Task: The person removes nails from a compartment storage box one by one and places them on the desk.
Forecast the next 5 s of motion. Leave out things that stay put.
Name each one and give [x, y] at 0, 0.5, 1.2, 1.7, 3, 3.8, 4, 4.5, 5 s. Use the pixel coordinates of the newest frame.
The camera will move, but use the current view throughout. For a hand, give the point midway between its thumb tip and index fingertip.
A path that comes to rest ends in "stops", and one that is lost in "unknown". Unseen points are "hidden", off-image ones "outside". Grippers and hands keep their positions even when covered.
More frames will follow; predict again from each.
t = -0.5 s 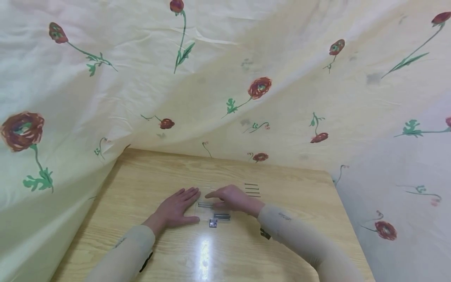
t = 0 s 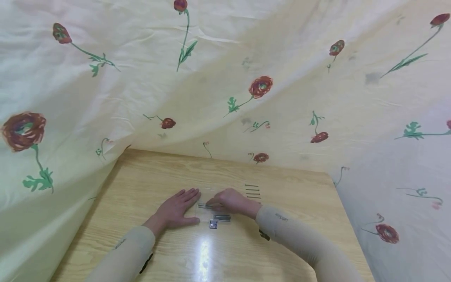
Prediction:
dark metal nail: [205, 205] [205, 205] [206, 209] [207, 210] [243, 192] [255, 211] [256, 217] [254, 221] [255, 221]
right hand: [217, 208] [215, 209] [213, 210] [214, 211] [249, 193] [265, 214] [264, 219] stops

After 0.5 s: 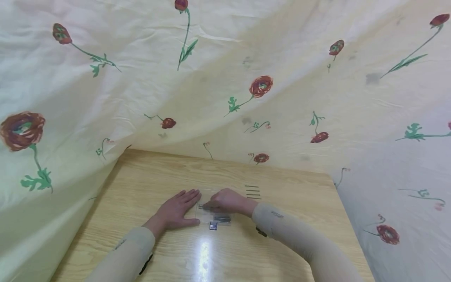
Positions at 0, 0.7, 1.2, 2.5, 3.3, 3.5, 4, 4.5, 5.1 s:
dark metal nail: [205, 206] [205, 209] [207, 210] [243, 192] [255, 211] [256, 218] stops
right hand: [215, 209] [213, 210] [213, 211] [249, 193] [265, 214] [264, 219] stops

